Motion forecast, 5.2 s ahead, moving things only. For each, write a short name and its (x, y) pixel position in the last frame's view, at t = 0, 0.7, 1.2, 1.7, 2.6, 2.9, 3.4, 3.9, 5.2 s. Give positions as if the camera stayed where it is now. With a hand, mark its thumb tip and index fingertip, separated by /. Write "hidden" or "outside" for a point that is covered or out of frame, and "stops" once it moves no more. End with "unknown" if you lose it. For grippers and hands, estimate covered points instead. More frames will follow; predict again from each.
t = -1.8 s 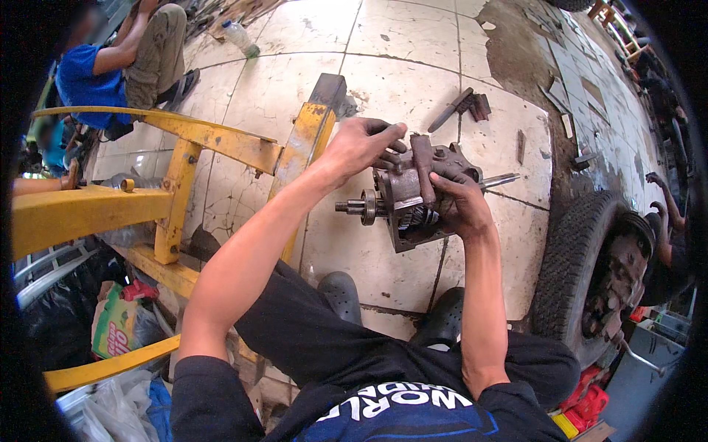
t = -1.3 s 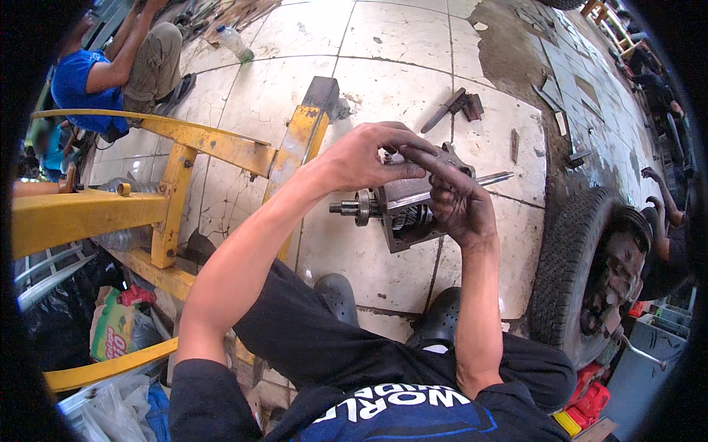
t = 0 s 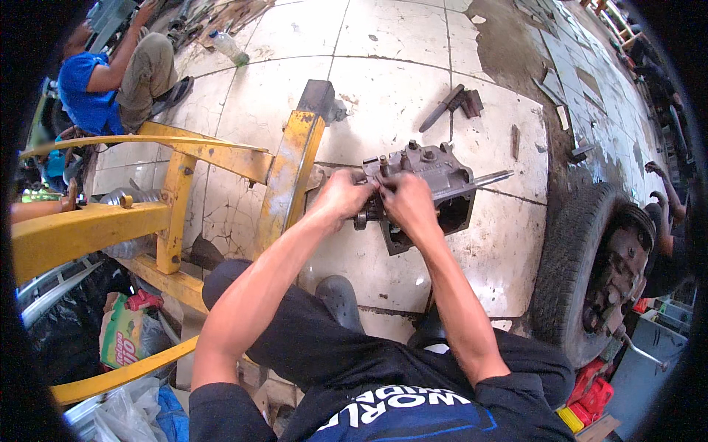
grey metal gearbox housing with shaft: (421, 199) (423, 199) (427, 200) (423, 200) (423, 201) (425, 195) (423, 184) (421, 184) (415, 187)
folded brown sandpaper: (378, 180) (377, 175) (380, 177) (381, 179) (415, 177) (391, 189) (386, 190) (383, 194) (416, 189)
left hand: (378, 185)/(373, 191) (364, 168)/(371, 178) (360, 160)/(369, 174) (357, 154)/(364, 165) (371, 157)/(351, 162) (364, 175)/(342, 181) (381, 199)/(369, 206) (379, 202)/(373, 216) (378, 190)/(376, 212)
right hand: (381, 187)/(384, 182) (388, 174)/(387, 172) (390, 182)/(389, 177) (389, 181)/(387, 177) (420, 184)/(420, 169) (398, 195)/(396, 183) (394, 200)/(384, 182) (391, 201)/(385, 186) (421, 193)/(415, 184)

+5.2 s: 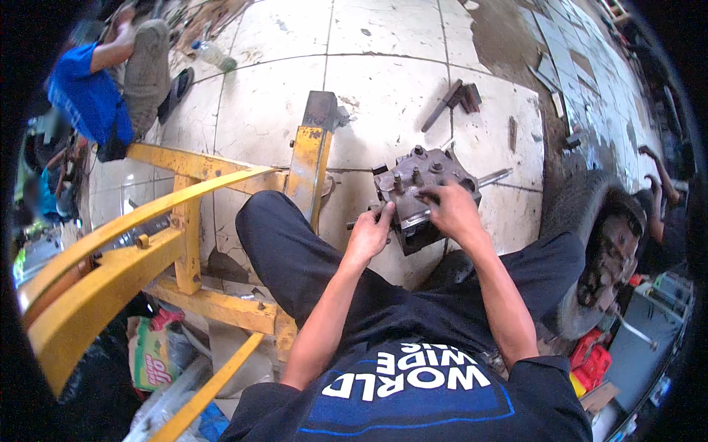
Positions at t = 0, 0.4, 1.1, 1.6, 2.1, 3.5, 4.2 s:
left hand: (391, 203)/(389, 218) (386, 199)/(370, 201) (386, 186)/(401, 182) (369, 194)/(394, 186) (390, 200)/(385, 208) (393, 218)/(383, 210) (391, 212)/(379, 194)
right hand: (431, 202)/(424, 193) (407, 197)/(401, 183) (405, 187)/(404, 177) (394, 201)/(389, 195) (389, 197)/(386, 187) (401, 196)/(395, 188) (396, 205)/(394, 196)

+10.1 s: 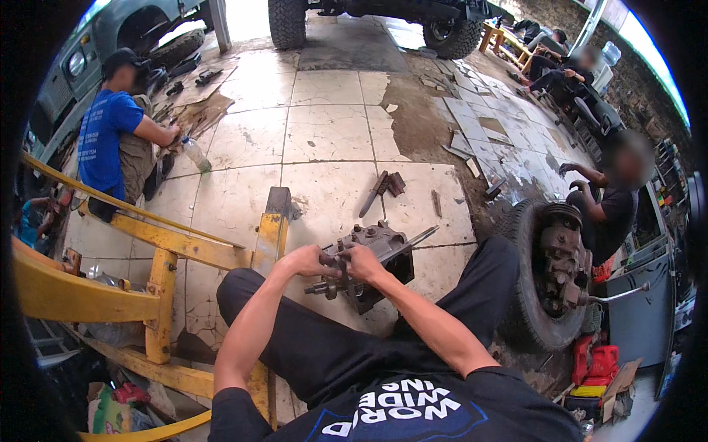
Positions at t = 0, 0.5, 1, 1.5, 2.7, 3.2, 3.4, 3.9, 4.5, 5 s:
left hand: (340, 277)/(331, 266) (343, 278)/(331, 265) (341, 266)/(327, 278) (336, 261)/(330, 283) (324, 255)/(319, 258) (335, 264)/(332, 272) (334, 269)/(330, 275) (332, 264)/(330, 271) (332, 257)/(318, 259) (320, 259)/(318, 258)
right hand: (340, 267)/(338, 256) (352, 266)/(347, 260) (349, 271)/(340, 263) (351, 267)/(343, 262) (373, 250)/(370, 243) (348, 270)/(345, 268) (345, 267)/(341, 264) (340, 264)/(336, 254) (353, 261)/(339, 249) (351, 257)/(336, 249)

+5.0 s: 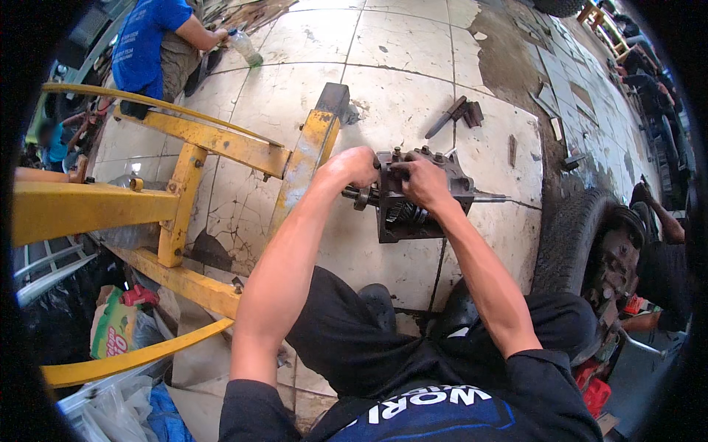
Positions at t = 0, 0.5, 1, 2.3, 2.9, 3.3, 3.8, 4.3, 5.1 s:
left hand: (371, 176)/(369, 173) (365, 183)/(370, 181) (368, 195)/(364, 185) (370, 198)/(369, 176) (374, 193)/(376, 177) (374, 192)/(369, 180) (374, 184)/(369, 180) (367, 180)/(374, 174) (365, 180)/(370, 169)
right hand: (407, 182)/(392, 168) (411, 189)/(393, 173) (408, 195)/(390, 184) (400, 176)/(387, 166) (399, 174)/(396, 167) (398, 175)/(398, 173) (400, 185)/(398, 182) (400, 185)/(398, 177) (407, 195)/(400, 183)

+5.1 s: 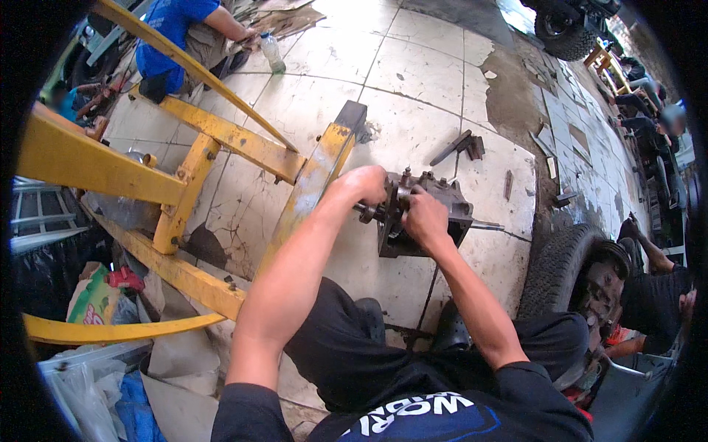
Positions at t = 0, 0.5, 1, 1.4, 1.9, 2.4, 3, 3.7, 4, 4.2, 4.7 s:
folded brown sandpaper: hidden hidden (466, 188) (485, 194) (399, 203) (393, 197) (415, 197) hidden hidden hidden hidden
left hand: (373, 194)/(377, 186) (379, 193)/(383, 181) (434, 247)/(423, 230) (353, 191)/(342, 184) (382, 170)/(388, 182) (365, 171)/(382, 178) (375, 172)/(384, 178) (391, 161)/(393, 176) (392, 159)/(392, 170) (403, 165)/(396, 173) (397, 167)/(388, 174)
right hand: (410, 212)/(405, 201) (411, 192)/(406, 182) (462, 185)/(462, 178) (478, 187)/(476, 181) (408, 214)/(399, 196) (403, 207)/(395, 191) (425, 203)/(419, 198) (412, 196)/(406, 182) (407, 203)/(407, 188) (409, 194)/(408, 181) (405, 198)/(402, 185)

